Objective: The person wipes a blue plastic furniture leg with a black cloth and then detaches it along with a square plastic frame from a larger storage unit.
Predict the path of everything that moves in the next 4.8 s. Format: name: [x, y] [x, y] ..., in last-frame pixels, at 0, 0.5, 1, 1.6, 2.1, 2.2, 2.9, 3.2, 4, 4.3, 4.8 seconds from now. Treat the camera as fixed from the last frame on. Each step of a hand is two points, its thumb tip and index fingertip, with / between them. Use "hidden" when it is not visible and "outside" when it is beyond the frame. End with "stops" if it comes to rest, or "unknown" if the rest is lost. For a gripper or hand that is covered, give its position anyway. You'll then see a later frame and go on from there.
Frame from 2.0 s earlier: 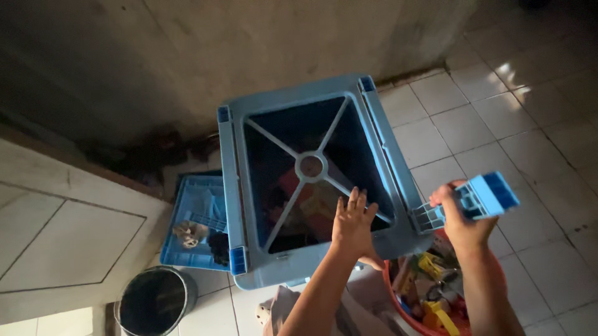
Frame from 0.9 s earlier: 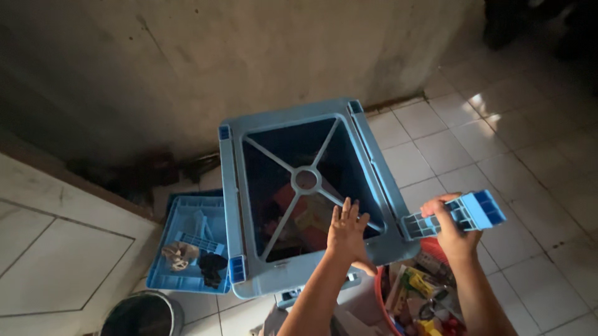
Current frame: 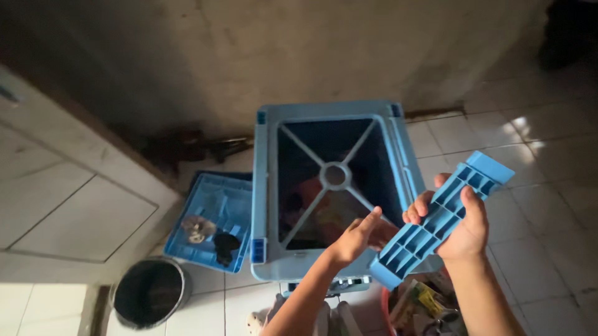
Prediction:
blue ribbed plastic furniture leg: [441, 219] [283, 229] [156, 233] [181, 238] [196, 232] [197, 231] [165, 201] [137, 189] [67, 181] [82, 181] [99, 187]
black cloth: [225, 247] [225, 247] [225, 247] [225, 247] [241, 231] [242, 232] [171, 227] [112, 237] [13, 286] [70, 289] [71, 302]
left hand: [378, 211]/[398, 231] [263, 227]/[291, 243] [134, 239]/[165, 245] [172, 243]/[188, 242] [185, 240]/[201, 240] [185, 239]/[200, 239] [150, 212]/[169, 213] [122, 204]/[143, 210] [43, 202]/[77, 221] [58, 202]/[97, 205] [65, 212]/[111, 205]
right hand: [472, 190]/[439, 185] [293, 182]/[270, 187] [198, 203]/[193, 212] [229, 246]/[234, 240] [237, 242]/[240, 240] [239, 242]/[242, 241] [184, 227]/[191, 218] [139, 242]/[136, 222] [65, 266]/[60, 248] [118, 260]/[121, 242] [124, 273]/[120, 246]

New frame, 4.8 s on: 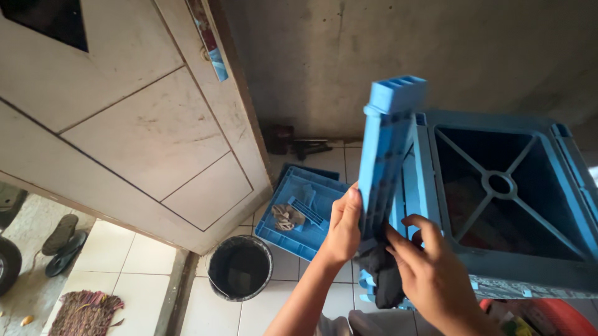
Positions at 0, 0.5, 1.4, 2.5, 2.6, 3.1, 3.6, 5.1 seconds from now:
blue ribbed plastic furniture leg: [383, 171] [385, 170] [362, 157] [366, 165] [365, 165] [364, 160] [376, 160] [354, 154]
black cloth: [384, 273] [392, 261] [409, 243] [406, 220] [404, 219] [408, 225] [396, 241] [384, 253]
left hand: [352, 190]/[380, 189] [355, 187]/[379, 205] [333, 178]/[365, 195] [338, 176]/[368, 193] [337, 175]/[368, 192] [335, 176]/[369, 188] [342, 184]/[373, 181] [330, 179]/[353, 198]
right hand: [391, 254]/[387, 228] [408, 242]/[399, 231] [418, 210]/[411, 204] [415, 187]/[403, 178] [416, 187]/[402, 177] [418, 192]/[402, 174] [379, 209]/[378, 202] [374, 232]/[372, 223]

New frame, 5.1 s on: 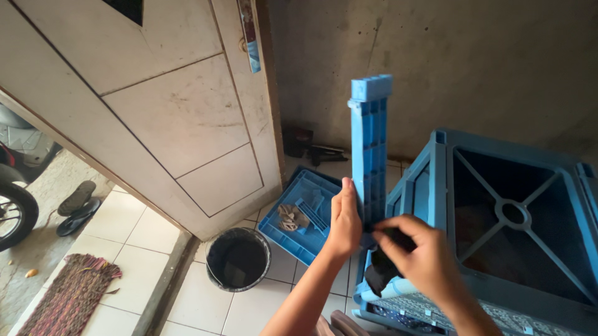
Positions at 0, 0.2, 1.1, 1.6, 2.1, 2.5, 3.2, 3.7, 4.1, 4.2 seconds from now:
blue ribbed plastic furniture leg: [370, 163] [371, 158] [370, 155] [385, 167] [366, 161] [371, 165] [377, 172] [373, 171] [398, 177] [409, 177]
black cloth: [385, 259] [388, 272] [379, 257] [389, 272] [403, 248] [377, 265] [393, 272] [390, 256] [395, 261] [393, 264]
left hand: [344, 182]/[362, 205] [344, 185]/[371, 181] [347, 184]/[377, 181] [360, 184]/[384, 187] [340, 180]/[372, 197] [344, 186]/[373, 195] [348, 192]/[374, 185] [350, 193]/[374, 182] [372, 198]/[394, 186] [375, 198]/[394, 186]
right hand: [378, 238]/[377, 230] [383, 235]/[383, 228] [381, 233]/[389, 214] [391, 246]/[380, 231] [411, 228]/[408, 219] [388, 233]/[386, 215] [390, 233]/[391, 226] [392, 234]/[396, 220] [398, 229]/[400, 221] [397, 233]/[401, 225]

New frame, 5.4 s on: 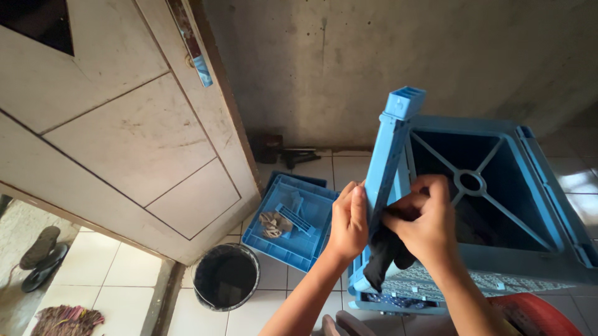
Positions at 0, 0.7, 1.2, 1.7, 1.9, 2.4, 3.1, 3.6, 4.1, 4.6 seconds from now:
blue ribbed plastic furniture leg: [387, 165] [389, 177] [340, 172] [365, 174] [368, 169] [384, 175] [374, 174] [384, 172] [380, 166] [344, 160]
black cloth: [388, 250] [394, 259] [400, 246] [376, 246] [376, 237] [388, 248] [381, 247] [388, 211] [373, 226] [402, 213]
left hand: [358, 187]/[375, 184] [365, 197]/[377, 189] [321, 187]/[345, 205] [337, 191]/[357, 202] [343, 193]/[359, 207] [354, 198]/[368, 201] [342, 188]/[354, 205] [357, 191]/[373, 185] [353, 187]/[368, 180] [321, 172]/[343, 197]
right hand: [384, 214]/[414, 188] [380, 230]/[386, 221] [401, 227]/[400, 220] [373, 213]/[377, 204] [372, 203]/[378, 197] [378, 215]/[378, 209] [385, 216]/[383, 208] [393, 180]/[402, 170] [384, 194]/[384, 182] [417, 177]/[410, 169]

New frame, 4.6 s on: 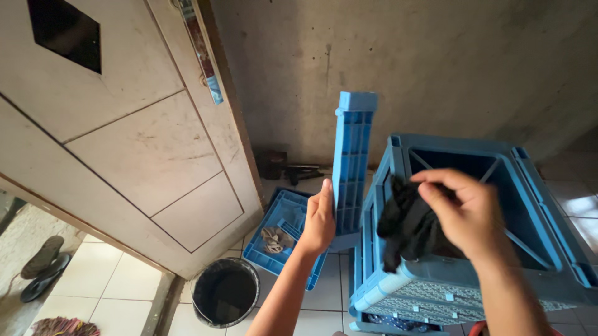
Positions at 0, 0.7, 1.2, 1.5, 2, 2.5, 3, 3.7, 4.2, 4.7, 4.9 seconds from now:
blue ribbed plastic furniture leg: [350, 173] [362, 170] [341, 162] [338, 161] [336, 161] [326, 174] [338, 203] [373, 225] [369, 205] [365, 209] [360, 198]
black cloth: [407, 224] [373, 233] [349, 231] [348, 230] [367, 246] [371, 245] [360, 249] [383, 265] [389, 194] [379, 171] [354, 231]
left hand: [327, 184]/[349, 209] [337, 188]/[357, 201] [318, 178]/[338, 194] [318, 178]/[339, 195] [315, 177]/[341, 197] [301, 183]/[339, 187] [324, 192]/[354, 204] [361, 224]/[382, 221] [348, 210]/[373, 216] [341, 208]/[371, 223] [339, 200]/[364, 213]
right hand: [421, 189]/[414, 182] [359, 202]/[368, 194] [344, 230]/[345, 219] [342, 242]/[343, 219] [377, 222]/[383, 212] [384, 211]/[385, 205] [357, 232]/[361, 229] [389, 159]/[396, 161] [390, 163]/[402, 160] [380, 175]/[376, 172] [365, 245]/[354, 236]

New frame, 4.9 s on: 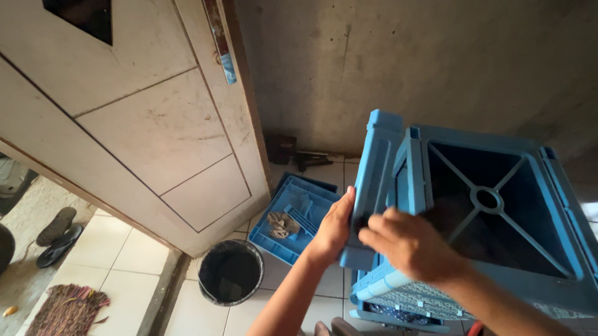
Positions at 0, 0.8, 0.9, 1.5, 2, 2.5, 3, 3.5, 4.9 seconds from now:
blue ribbed plastic furniture leg: [373, 189] [376, 200] [375, 194] [357, 163] [348, 164] [377, 206] [368, 211] [320, 196] [311, 210]
black cloth: [366, 224] [410, 224] [408, 211] [403, 263] [366, 264] [392, 192] [398, 170] [332, 215] [324, 232]
left hand: [351, 191]/[376, 205] [357, 195]/[384, 214] [352, 190]/[380, 206] [332, 171]/[363, 184] [324, 169]/[364, 178] [359, 207]/[375, 222] [350, 214]/[368, 228] [310, 194]/[321, 203] [324, 234]/[319, 230]
right hand: [377, 239]/[366, 230] [409, 161]/[400, 160] [399, 178]/[388, 176] [384, 236]/[380, 230] [399, 210]/[395, 211] [400, 161]/[394, 163] [420, 118]/[416, 119] [339, 204]/[336, 205] [350, 245]/[349, 243]

